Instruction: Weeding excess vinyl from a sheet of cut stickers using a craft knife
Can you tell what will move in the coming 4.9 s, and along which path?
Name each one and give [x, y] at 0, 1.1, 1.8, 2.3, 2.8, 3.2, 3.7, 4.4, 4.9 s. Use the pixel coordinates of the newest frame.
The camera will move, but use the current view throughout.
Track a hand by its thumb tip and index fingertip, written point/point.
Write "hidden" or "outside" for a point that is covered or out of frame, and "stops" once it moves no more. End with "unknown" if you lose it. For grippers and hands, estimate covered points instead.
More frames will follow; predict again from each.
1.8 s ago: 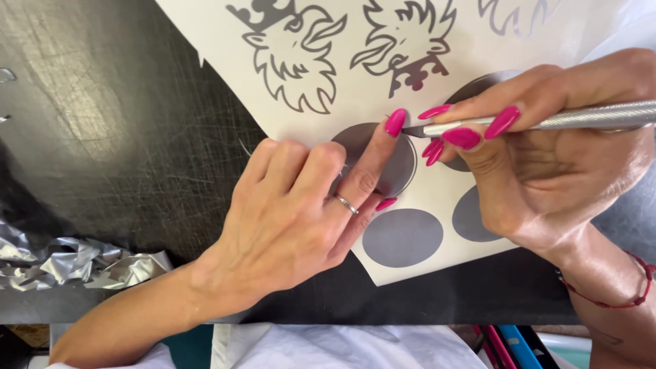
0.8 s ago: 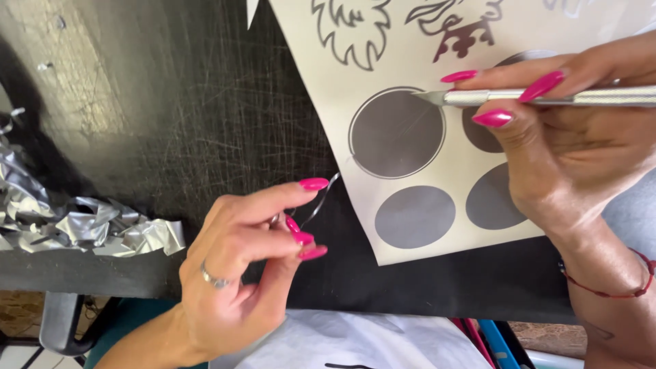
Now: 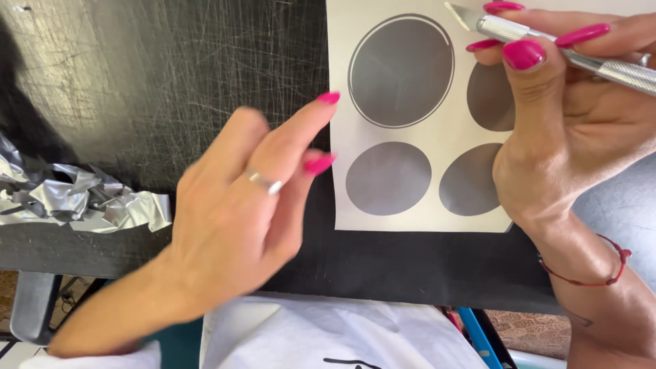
silver craft knife: [584, 60] outside outside outside [618, 3] outside outside outside outside
white sheet of grey vinyl stickers: [482, 67] [497, 56] stops
left hand: [305, 149]/[326, 105] [398, 144]/[392, 79] [404, 128]/[389, 61] [400, 125]/[383, 60] [396, 130]/[379, 65] [400, 137]/[383, 64] [399, 143]/[385, 69] [411, 90]/[431, 28] [389, 112]/[437, 40]
right hand: [525, 22]/[487, 42] outside/[559, 10] [547, 2]/[570, 29] outside/[515, 26] outside/[507, 36] outside/[525, 21] outside outside/[526, 8] outside

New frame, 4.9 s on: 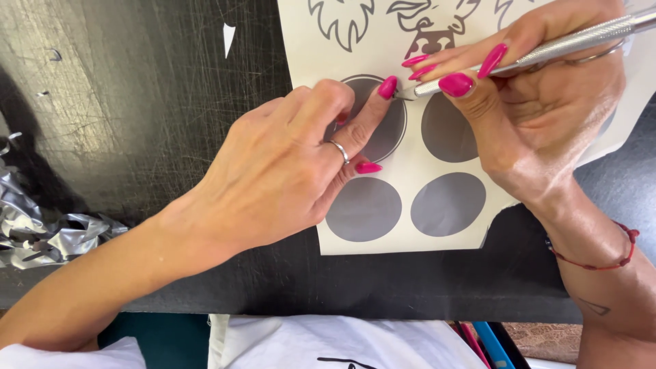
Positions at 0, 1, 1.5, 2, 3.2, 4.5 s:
silver craft knife: [533, 58] [516, 72] [510, 77] [497, 90] [484, 90] [485, 88]
wedge-shaped silver vinyl scrap: [395, 94] [363, 98] [348, 105] [341, 113] [336, 115] [347, 136]
left hand: [344, 154]/[374, 94] [326, 78]/[330, 108] [343, 112]/[327, 120] [343, 156]/[342, 156] [308, 132]/[315, 109] [326, 133]/[332, 141]
right hand: [448, 67]/[439, 60] [435, 76]/[497, 69] [419, 87]/[470, 76] [420, 96]/[462, 113] [406, 103]/[445, 99] [411, 92]/[467, 84]

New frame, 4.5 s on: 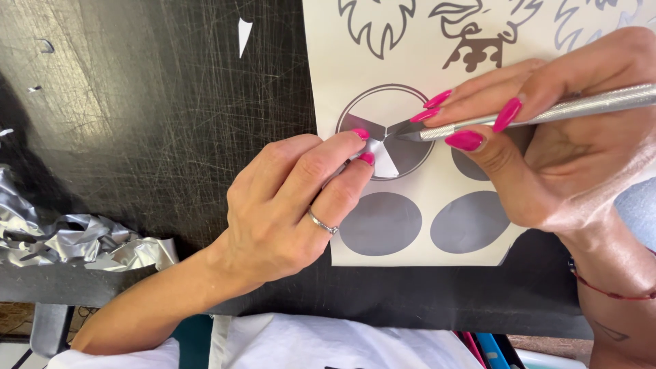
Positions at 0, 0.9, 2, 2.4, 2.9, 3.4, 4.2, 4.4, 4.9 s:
silver craft knife: [543, 114] [575, 96] [577, 103] [606, 73] [518, 60] [504, 65] stops
wedge-shaped silver vinyl scrap: [379, 157] [378, 160] [381, 160] [375, 165] [379, 166] [364, 152] [371, 159] [371, 159] [377, 169]
left hand: [356, 152]/[362, 160] [352, 151]/[356, 166] [349, 154]/[361, 166] [349, 160]/[359, 171] [366, 162]/[373, 154] [364, 163]/[374, 158] [369, 164]/[373, 156] [367, 161]/[373, 156] [364, 167]/[368, 162]
right hand: [453, 109]/[521, 106] [504, 93]/[482, 111] [471, 103]/[448, 113] [636, 73]/[570, 55] [499, 75]/[495, 57] [459, 88]/[490, 91] [448, 88]/[475, 95] [449, 91]/[468, 95] [442, 93]/[445, 100]

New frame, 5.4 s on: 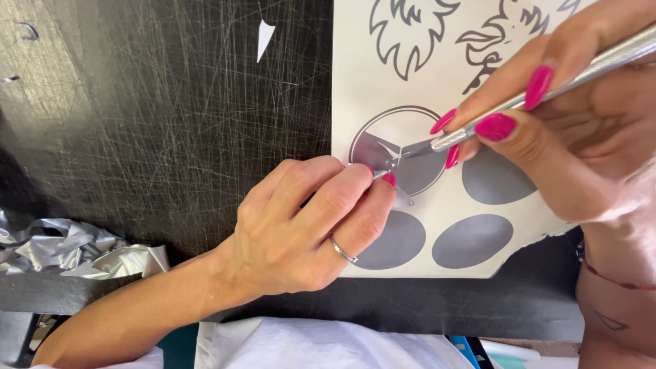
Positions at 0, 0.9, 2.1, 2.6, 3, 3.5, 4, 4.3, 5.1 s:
silver craft knife: [554, 88] [541, 93] [548, 92] [554, 95] [545, 95] [545, 92] [560, 91] [556, 95] [545, 85]
wedge-shaped silver vinyl scrap: [398, 192] [392, 188] [398, 188] [402, 190] [399, 188] [398, 189] [398, 194] [400, 196] [371, 200]
left hand: [382, 184]/[384, 188] [383, 189]/[384, 183] [386, 196]/[384, 190] [396, 210]/[392, 187] [396, 210]/[390, 183] [391, 211]/[388, 188] [392, 216]/[388, 192] [392, 217]/[389, 194] [356, 209]/[364, 194]
right hand: [466, 101]/[441, 111] [465, 97]/[450, 107] [470, 97]/[448, 106] [514, 98]/[444, 136] [461, 100]/[448, 123] [461, 93]/[438, 105] [506, 114]/[450, 138] [520, 103]/[440, 136] [464, 80]/[445, 85]

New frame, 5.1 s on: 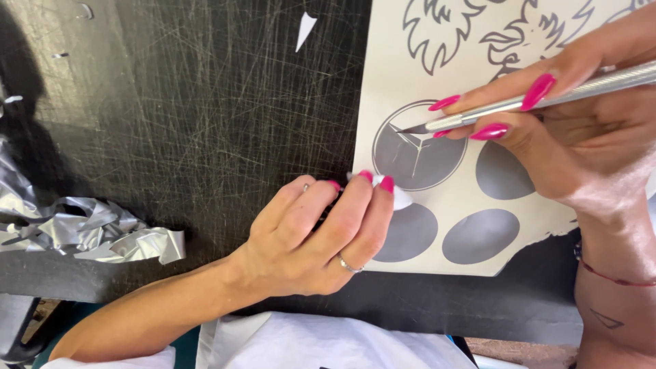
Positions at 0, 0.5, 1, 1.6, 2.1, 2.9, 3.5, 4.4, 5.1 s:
silver craft knife: [548, 98] [543, 108] [550, 104] [543, 109] [550, 107] [548, 108] [534, 109] [518, 120] [523, 139]
wedge-shaped silver vinyl scrap: [395, 194] [390, 183] [389, 216] hidden hidden hidden hidden hidden hidden
wedge-shaped silver vinyl scrap: hidden hidden [377, 155] [377, 155] [377, 155] [382, 158] [382, 164] [384, 214] hidden
left hand: [381, 201]/[388, 188] [393, 189]/[389, 174] [388, 229]/[394, 215] [431, 253]/[390, 172] [402, 175]/[395, 164] [385, 175]/[383, 171] [351, 170]/[362, 168] [400, 258]/[388, 250] [356, 196]/[405, 196]
right hand: [476, 91]/[459, 96] [476, 108]/[458, 112] [496, 112]/[535, 109] [473, 113]/[469, 132] [469, 114]/[539, 128] [471, 114]/[538, 93] [466, 121]/[509, 129] [441, 126]/[505, 144] [448, 145]/[477, 166]

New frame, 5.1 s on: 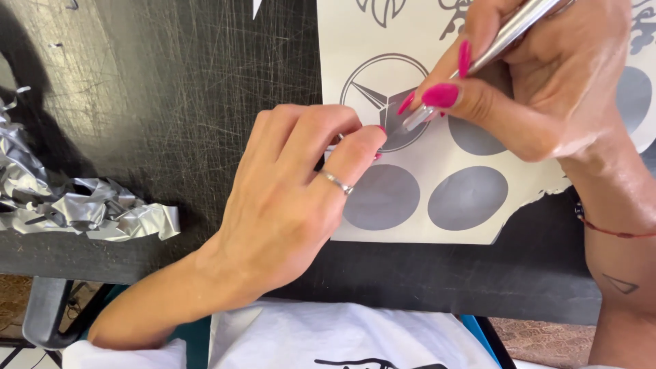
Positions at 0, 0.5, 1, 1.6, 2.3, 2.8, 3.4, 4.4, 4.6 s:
silver craft knife: [482, 56] [478, 60] [457, 19] [452, 240] [440, 232] [443, 228] [466, 218] [320, 175] [335, 140]
white sheet of grey vinyl stickers: [477, 77] [477, 77] [477, 77] [477, 77] [477, 77] [477, 77] [477, 77] [460, 141] [465, 137]
wedge-shaped silver vinyl scrap: hidden hidden hidden hidden hidden hidden [64, 239] [203, 97] [211, 96]
left hand: [333, 145]/[373, 131] [345, 128]/[358, 137] [374, 156]/[375, 150] [357, 133]/[362, 123] [355, 129]/[367, 119] [347, 130]/[367, 128] [132, 241]/[51, 209] [262, 181]/[173, 148] [268, 181]/[181, 149]
right hand: [410, 75]/[443, 95] [401, 99]/[453, 89] [560, 24]/[483, 30] [421, 203]/[428, 215] [406, 204]/[414, 208] [412, 202]/[418, 209] [403, 231]/[407, 214] [324, 194]/[290, 157] [337, 153]/[302, 122]

